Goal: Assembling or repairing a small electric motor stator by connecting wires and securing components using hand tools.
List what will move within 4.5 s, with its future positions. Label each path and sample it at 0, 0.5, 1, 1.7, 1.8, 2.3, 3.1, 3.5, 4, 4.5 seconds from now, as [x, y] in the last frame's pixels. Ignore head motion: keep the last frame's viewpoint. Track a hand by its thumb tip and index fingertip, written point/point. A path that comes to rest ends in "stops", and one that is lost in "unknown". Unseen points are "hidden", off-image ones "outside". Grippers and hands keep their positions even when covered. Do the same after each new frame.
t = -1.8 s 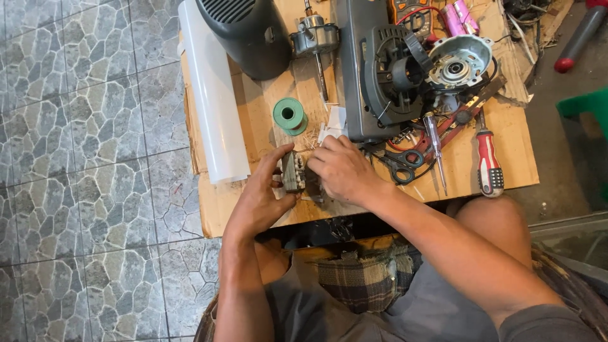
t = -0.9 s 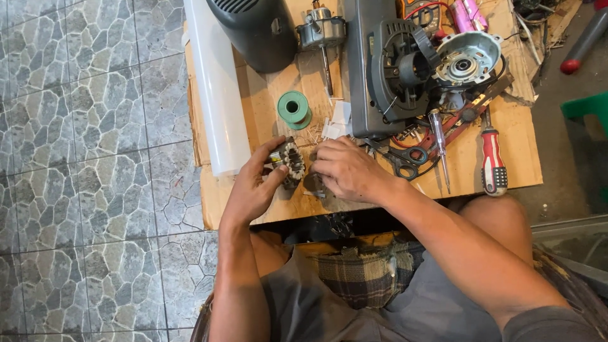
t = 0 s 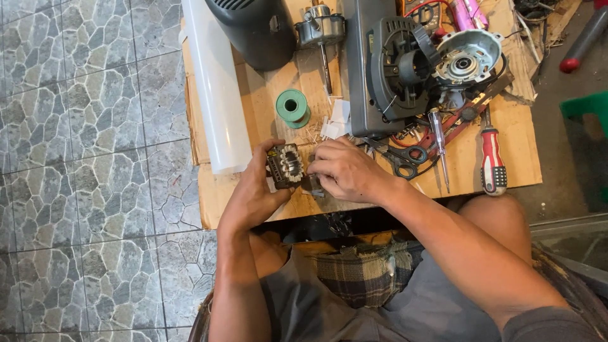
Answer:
left hand: [290, 195]/[282, 145] [291, 194]/[283, 140] [296, 194]/[287, 136] [281, 135]/[268, 112] [295, 132]/[277, 96] [301, 132]/[301, 96] [316, 115]/[287, 67] [310, 111]/[288, 69] [308, 109]/[278, 84] [305, 193]/[292, 143]
right hand: [319, 173]/[313, 176] [320, 177]/[319, 181] [323, 172]/[322, 174] [324, 169]/[320, 169] [324, 172]/[322, 169] [325, 169]/[328, 171] [326, 169]/[325, 174] [325, 170]/[331, 175] [321, 171]/[326, 174] [322, 177]/[321, 177]

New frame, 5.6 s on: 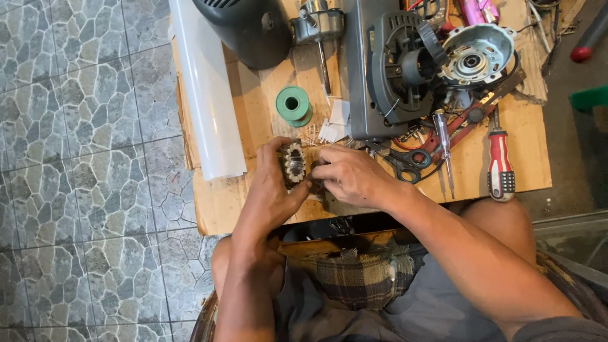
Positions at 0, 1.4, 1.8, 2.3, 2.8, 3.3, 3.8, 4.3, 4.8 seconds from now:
right hand: [325, 177]/[322, 183] [320, 168]/[321, 169] [320, 167]/[315, 167] [315, 167]/[313, 164] [324, 164]/[317, 163] [325, 163]/[324, 163] [323, 160]/[321, 163] [315, 162]/[311, 162] [317, 164]/[307, 161]

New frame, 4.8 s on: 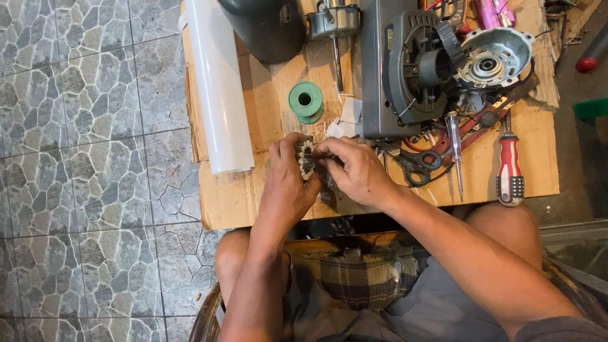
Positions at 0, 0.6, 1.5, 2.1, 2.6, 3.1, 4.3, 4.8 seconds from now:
left hand: [315, 184]/[303, 141] [313, 181]/[302, 139] [314, 181]/[301, 139] [313, 177]/[298, 124] [316, 173]/[289, 122] [283, 168]/[289, 158] [297, 162]/[304, 155] [289, 163]/[299, 155]
right hand: [326, 162]/[317, 158] [328, 163]/[314, 162] [323, 160]/[313, 164] [326, 160]/[311, 163] [322, 154]/[314, 162] [323, 158]/[321, 165] [330, 154]/[321, 153] [329, 170]/[327, 173]

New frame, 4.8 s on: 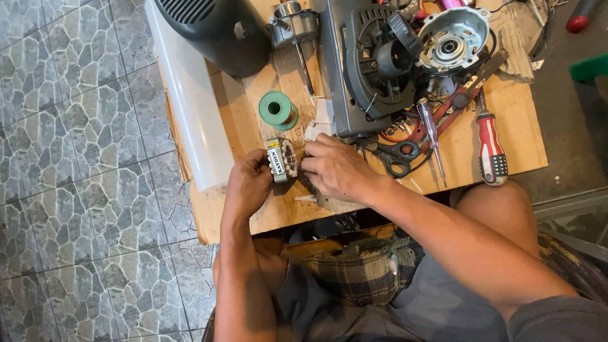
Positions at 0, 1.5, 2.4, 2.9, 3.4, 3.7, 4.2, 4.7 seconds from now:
motor stator with white label: [281, 160] [273, 167] [276, 171] [279, 164] stops
left hand: [270, 170]/[280, 161] [266, 178]/[273, 168] [267, 180]/[275, 166] [270, 177]/[276, 169] [273, 174]/[277, 168] [269, 176]/[274, 170] stops
right hand: [311, 172]/[309, 175] [299, 159]/[270, 141] [303, 151]/[268, 143] [309, 149]/[276, 138] [312, 156]/[294, 157] [304, 156]/[291, 160] [303, 159]/[296, 158] [319, 173]/[315, 177]

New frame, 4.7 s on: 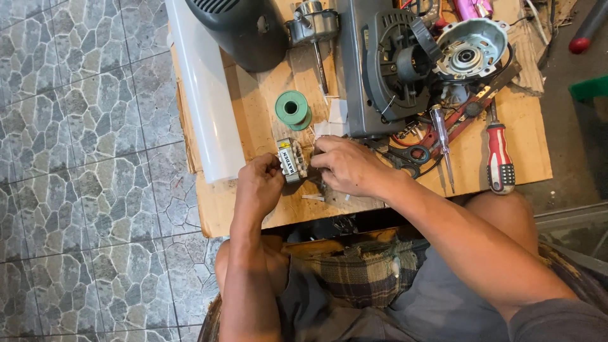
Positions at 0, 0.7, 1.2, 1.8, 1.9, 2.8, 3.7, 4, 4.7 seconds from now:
small white insulation piece: hidden [314, 137] [316, 142] [319, 151] [318, 153] [317, 159] [307, 163] hidden hidden
left hand: [279, 173]/[283, 170] [277, 174]/[281, 165] [266, 163]/[268, 156] [313, 160]/[314, 145] [314, 160]/[314, 145] [307, 177]/[291, 130] [295, 195]/[283, 141] stops
right hand: [329, 173]/[325, 177] [329, 145]/[314, 131] [324, 140]/[319, 136] [330, 152]/[328, 151] [330, 154]/[328, 153] [330, 160]/[325, 160] [317, 170]/[322, 173] [317, 171]/[320, 176] [319, 174]/[322, 175]

